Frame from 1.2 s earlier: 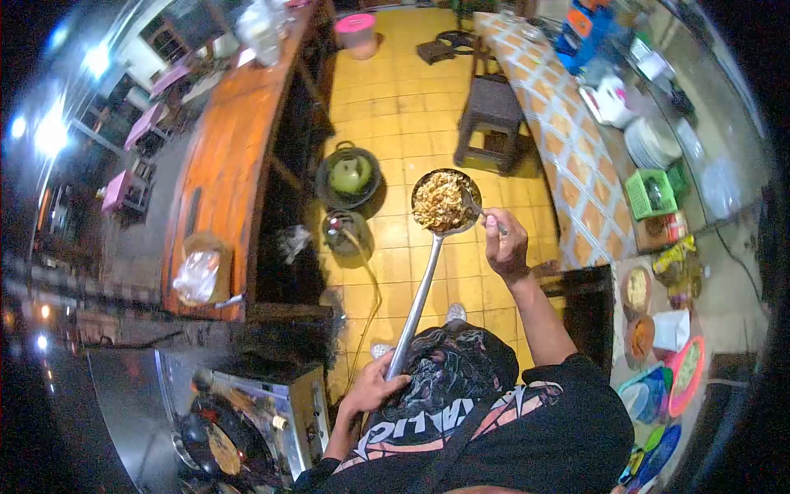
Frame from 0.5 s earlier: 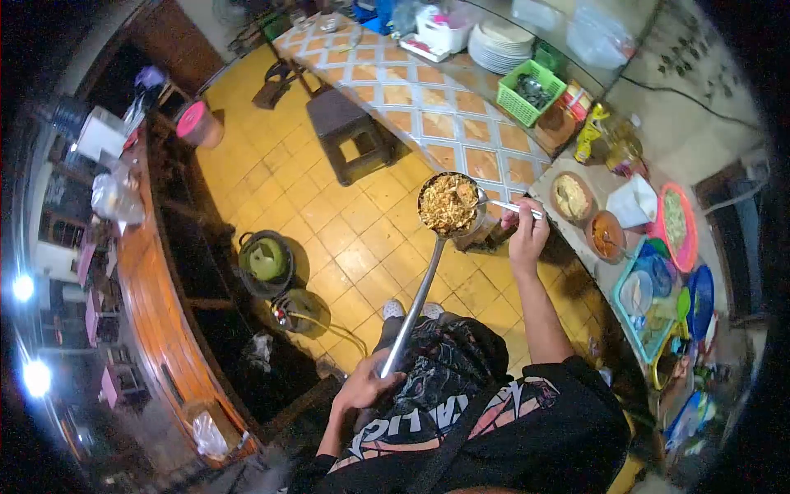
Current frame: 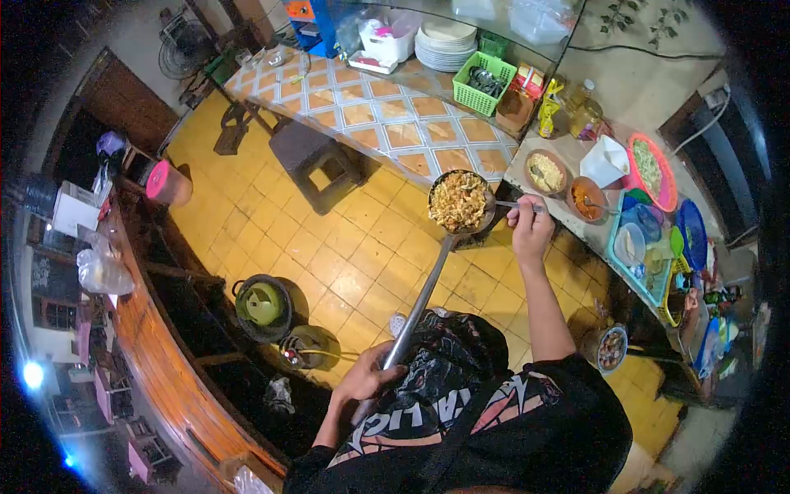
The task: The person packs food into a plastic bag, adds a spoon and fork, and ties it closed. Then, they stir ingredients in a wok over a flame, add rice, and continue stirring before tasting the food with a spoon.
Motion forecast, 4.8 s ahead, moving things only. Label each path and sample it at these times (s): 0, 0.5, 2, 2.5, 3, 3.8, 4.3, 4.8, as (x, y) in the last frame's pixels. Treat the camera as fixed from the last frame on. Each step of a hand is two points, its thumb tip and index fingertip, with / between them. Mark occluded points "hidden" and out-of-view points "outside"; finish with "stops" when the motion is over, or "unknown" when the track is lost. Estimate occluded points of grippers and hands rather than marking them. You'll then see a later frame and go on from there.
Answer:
long metal ladle with fried rice: (444, 248) (439, 257) (401, 241) (384, 241) (377, 244) (387, 200) (417, 169) (405, 197)
small metal spoon: (506, 204) (507, 217) (517, 357) (459, 427) (445, 448) (594, 298) (639, 121) (507, 158)
left hand: (401, 372)/(401, 347) (389, 375)/(393, 349) (366, 350)/(365, 342) (357, 344)/(355, 337) (352, 343)/(353, 336) (376, 298)/(374, 297) (413, 257)/(411, 255) (437, 268)/(434, 270)
right hand: (524, 200)/(521, 202) (528, 215)/(521, 216) (640, 280)/(608, 293) (589, 396)/(572, 391) (581, 439)/(555, 422) (681, 234)/(662, 243) (659, 100)/(648, 122) (504, 162)/(505, 162)

